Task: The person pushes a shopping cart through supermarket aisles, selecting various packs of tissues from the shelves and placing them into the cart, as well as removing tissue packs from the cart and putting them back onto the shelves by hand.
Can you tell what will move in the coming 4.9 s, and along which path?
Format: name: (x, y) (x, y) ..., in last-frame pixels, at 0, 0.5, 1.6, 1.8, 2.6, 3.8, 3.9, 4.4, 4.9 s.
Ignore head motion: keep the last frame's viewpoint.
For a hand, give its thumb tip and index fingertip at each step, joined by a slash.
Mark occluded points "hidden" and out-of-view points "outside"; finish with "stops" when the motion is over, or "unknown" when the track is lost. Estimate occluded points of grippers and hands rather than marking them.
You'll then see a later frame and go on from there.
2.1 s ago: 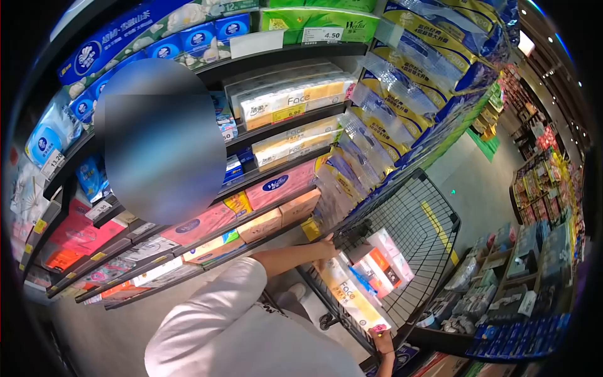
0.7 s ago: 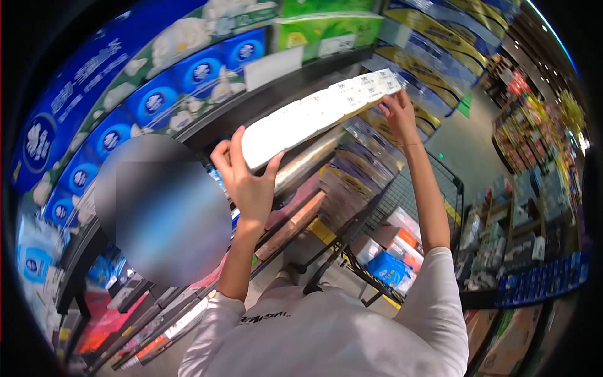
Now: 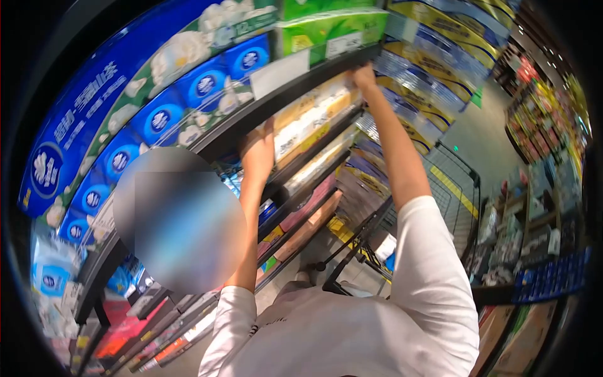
black wire shopping cart: (419, 221) (419, 221) (414, 287) (400, 310) (326, 364) (353, 336) stops
blue wet wipe packs: (391, 262) (391, 262) (391, 262) (391, 262) (391, 262) (327, 333) (327, 334) (332, 338) (319, 331)
left hand: (274, 119)/(255, 115) (276, 122)/(263, 122) (372, 341)/(357, 339) (350, 361)/(340, 359) outside (311, 362)/(323, 342) (315, 364)/(323, 346) (322, 364)/(330, 350) outside/(266, 359)
right hand: (348, 62)/(357, 59) (339, 90)/(351, 76) (404, 343)/(404, 346) (380, 364)/(381, 365) (346, 376)/(346, 371) (320, 368)/(332, 355) (320, 367)/(334, 354) (327, 371)/(338, 354) (298, 374)/(303, 360)

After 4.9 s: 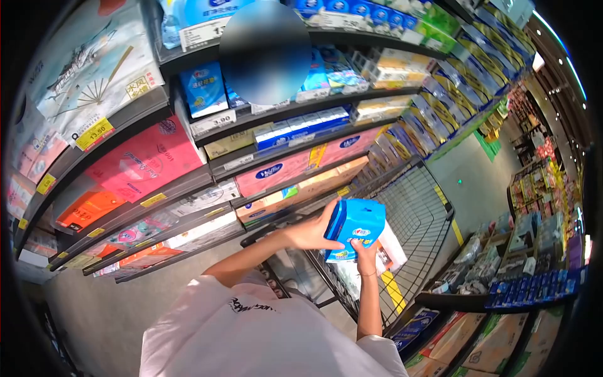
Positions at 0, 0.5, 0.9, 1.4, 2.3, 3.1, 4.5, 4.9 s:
black wire shopping cart: (382, 240) (382, 240) (382, 240) (382, 240) (358, 256) (262, 288) (232, 296) (232, 296)
blue wet wipe packs: (355, 227) (215, 96) (208, 99) (208, 95) (200, 102) stops
pink and white Wider tissue pack: (392, 245) (392, 245) (392, 245) (392, 245) (392, 245) (392, 245) (286, 285) (288, 284)
left hand: (340, 247)/(339, 200) (204, 123)/(185, 89) (197, 123)/(196, 104) (203, 117)/(194, 107) (290, 277)/(279, 275) (201, 334)/(199, 328) (233, 293)/(236, 282) (237, 284)/(236, 276)
right hand: (351, 240)/(356, 228) (214, 107)/(216, 81) (206, 99)/(217, 81) (207, 104)/(227, 77) (318, 307)/(316, 313) (245, 359)/(246, 367) (251, 330)/(261, 334) (265, 324)/(271, 331)

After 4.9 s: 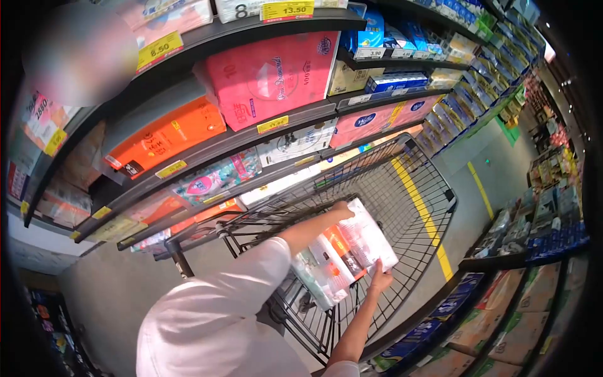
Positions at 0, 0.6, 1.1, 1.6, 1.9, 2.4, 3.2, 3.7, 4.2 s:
pink and white Wider tissue pack: (367, 238) (457, 161) (443, 96) outside outside outside outside (122, 12) (124, 12)
left hand: (354, 218)/(347, 213) (376, 173)/(400, 66) unknown
right hand: (380, 259)/(382, 269) (563, 283)/(561, 262) unknown

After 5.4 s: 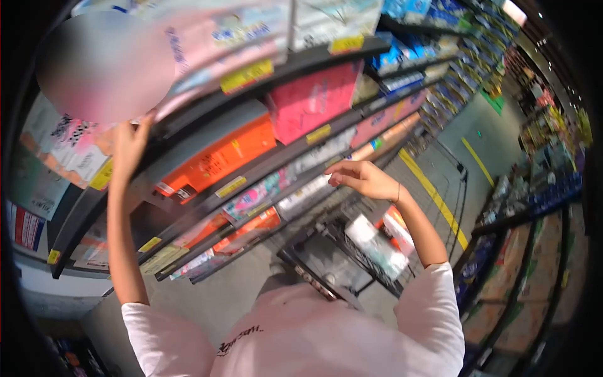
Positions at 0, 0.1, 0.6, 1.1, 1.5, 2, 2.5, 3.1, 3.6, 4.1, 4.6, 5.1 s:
pink and white Wider tissue pack: (217, 52) (181, 60) stops
orange and white tissue pack: (396, 229) (396, 229) (396, 229) (390, 235) (372, 255) (349, 266) (349, 292) (302, 317) (298, 335) (303, 282) (184, 219) (206, 165)
left hand: (151, 112)/(136, 109) (149, 116)/(131, 113) (393, 233)/(395, 226) (385, 239)/(375, 225) (357, 252)/(353, 235) (336, 258)/(333, 244) (339, 304)/(358, 267) (272, 345)/(252, 308) (279, 359)/(250, 331) (255, 359)/(215, 327) (125, 266)/(135, 250) (131, 175)/(141, 166)
right hand: (337, 179)/(327, 172) (358, 216)/(349, 209) (413, 241)/(411, 244) (399, 249)/(402, 251) (380, 271)/(380, 274) (360, 276)/(364, 281) (378, 284)/(379, 298) (423, 264)/(428, 257) (374, 244)/(363, 240) (375, 236)/(357, 228) (266, 177)/(264, 162) (256, 97)/(262, 92)

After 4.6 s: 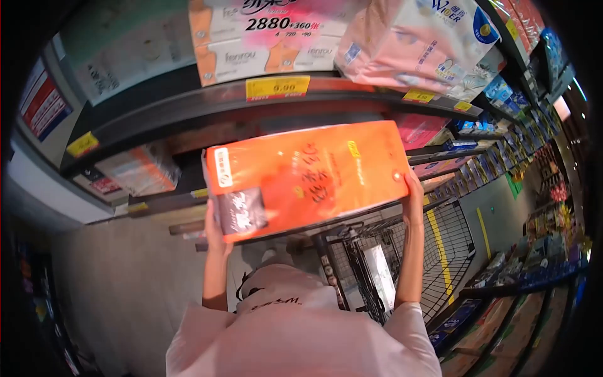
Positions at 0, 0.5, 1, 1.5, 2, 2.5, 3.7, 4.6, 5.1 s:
orange and white tissue pack: (309, 179) (319, 140) (325, 136) stops
mint green and white tissue pack: (379, 278) (379, 278) (379, 278) (379, 278) (375, 284) (362, 300) (187, 312) (243, 301) (21, 233)
left hand: (207, 201)/(225, 188) (239, 110)/(251, 108) (251, 121)/(254, 123) (397, 252)/(401, 255) (371, 259)/(368, 249) (362, 271)/(354, 259) (187, 304)/(187, 270) (211, 339)/(170, 295) (78, 307)/(67, 284)
right hand: (407, 174)/(401, 162) (385, 108)/(387, 107) (382, 123)/(389, 126) (404, 297)/(398, 301) (384, 302)/(383, 303) (383, 313)/(379, 313) (98, 245)/(103, 241) (374, 275)/(369, 251) unknown

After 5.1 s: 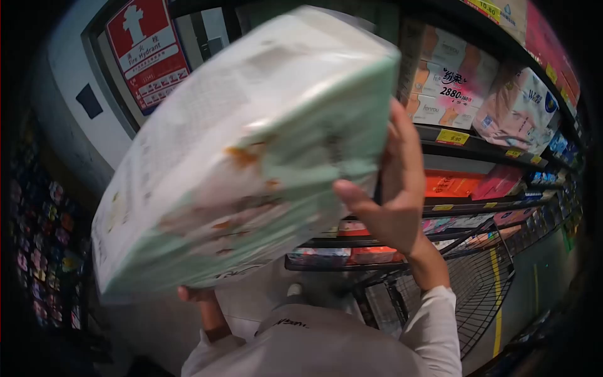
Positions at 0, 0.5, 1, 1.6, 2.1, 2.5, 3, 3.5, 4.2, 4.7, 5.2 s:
black wire shopping cart: (448, 302) (448, 302) (448, 302) (448, 302) (448, 302) (448, 302) (448, 302) (420, 368) outside outside outside
mint green and white tissue pack: (250, 160) (139, 116) (163, 92) (176, 85) (195, 68) (308, 51) (377, 97) (377, 97) hidden hidden hidden
left hand: (191, 284)/(183, 256) (112, 209)/(113, 189) (125, 151)/(131, 133) (126, 130)/(135, 117) (130, 101)/(141, 93) (236, 64)/(243, 69) (263, 71)/(263, 65) unknown
right hand: (338, 187)/(382, 95) (174, 88)/(167, 53) (190, 80)/(188, 50) (194, 55)/(211, 30) (245, 28)/(264, 20) (385, 33)/(394, 31) (430, 263)/(434, 254) unknown

